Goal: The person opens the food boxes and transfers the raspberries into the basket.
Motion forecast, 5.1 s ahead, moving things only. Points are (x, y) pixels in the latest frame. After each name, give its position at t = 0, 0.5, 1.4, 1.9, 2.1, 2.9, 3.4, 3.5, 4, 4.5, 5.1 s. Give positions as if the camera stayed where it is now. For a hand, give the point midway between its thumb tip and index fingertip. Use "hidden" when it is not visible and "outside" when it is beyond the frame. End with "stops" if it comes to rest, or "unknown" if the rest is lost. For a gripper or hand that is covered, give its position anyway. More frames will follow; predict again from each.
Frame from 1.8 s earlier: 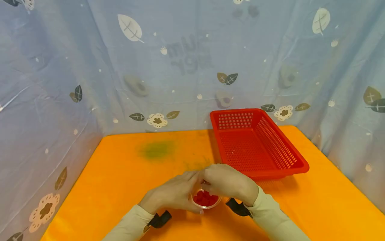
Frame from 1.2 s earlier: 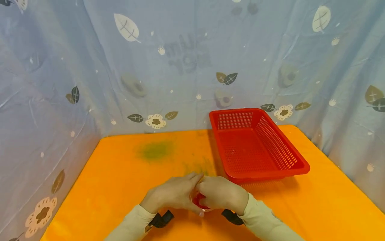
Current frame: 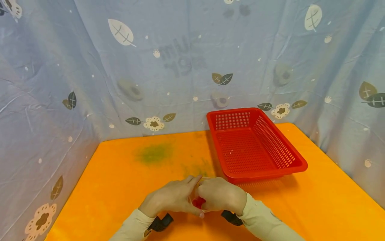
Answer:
red raspberry: hidden hidden hidden hidden (204, 194) (204, 177) (203, 161) (203, 158) (207, 147) (214, 139) (223, 134)
right hand: (203, 211) (204, 208) (206, 208) (205, 208) (205, 203) (202, 184) (201, 167) (201, 165) (206, 153) (213, 144) (221, 139)

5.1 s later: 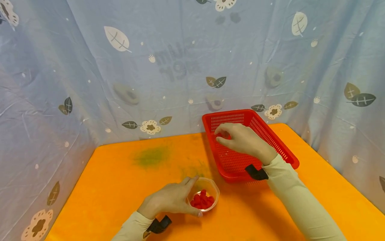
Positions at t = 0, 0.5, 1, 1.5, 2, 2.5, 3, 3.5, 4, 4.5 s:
red raspberry: (219, 135) (225, 135) (230, 137) (233, 140) hidden hidden hidden hidden (227, 169) (227, 169)
right hand: (217, 139) (224, 139) (229, 141) (232, 143) (232, 144) (218, 151) (209, 164) (206, 189) (201, 203) (198, 201)

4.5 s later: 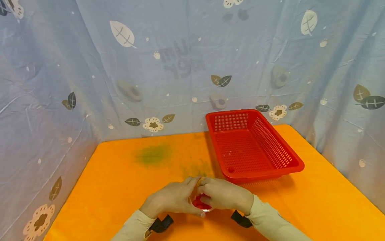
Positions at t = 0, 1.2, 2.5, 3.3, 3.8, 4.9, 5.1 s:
red raspberry: hidden (204, 190) (206, 169) (214, 157) (221, 149) (237, 140) (239, 139)
right hand: (200, 201) (200, 195) (207, 174) (215, 162) (221, 154) (237, 143) (238, 142)

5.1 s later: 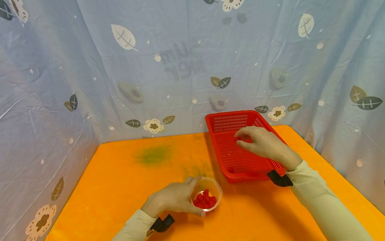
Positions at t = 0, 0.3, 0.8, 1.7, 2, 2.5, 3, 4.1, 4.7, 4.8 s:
red raspberry: (238, 139) (240, 138) (241, 138) (241, 149) stops
right hand: (238, 142) (239, 142) (240, 142) (238, 143) (235, 145) (222, 160) (210, 185) (201, 198) (202, 205) (201, 205)

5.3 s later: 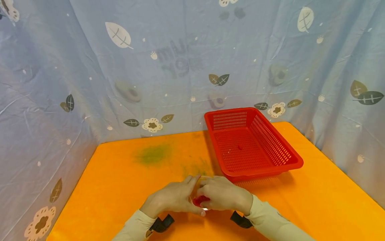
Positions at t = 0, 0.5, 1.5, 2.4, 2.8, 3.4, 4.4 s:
right hand: (201, 207) (201, 210) (202, 210) (201, 207) (203, 207) (202, 205) (199, 199)

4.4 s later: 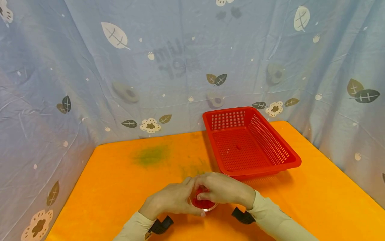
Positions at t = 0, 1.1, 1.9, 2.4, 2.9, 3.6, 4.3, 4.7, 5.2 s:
red raspberry: (200, 190) (199, 182) (201, 178) (204, 172) (209, 165) (218, 152) (231, 142) (234, 141) (235, 151)
right hand: (197, 199) (197, 188) (203, 185) (205, 178) (207, 170) (216, 157) (230, 145) (233, 144) (234, 140)

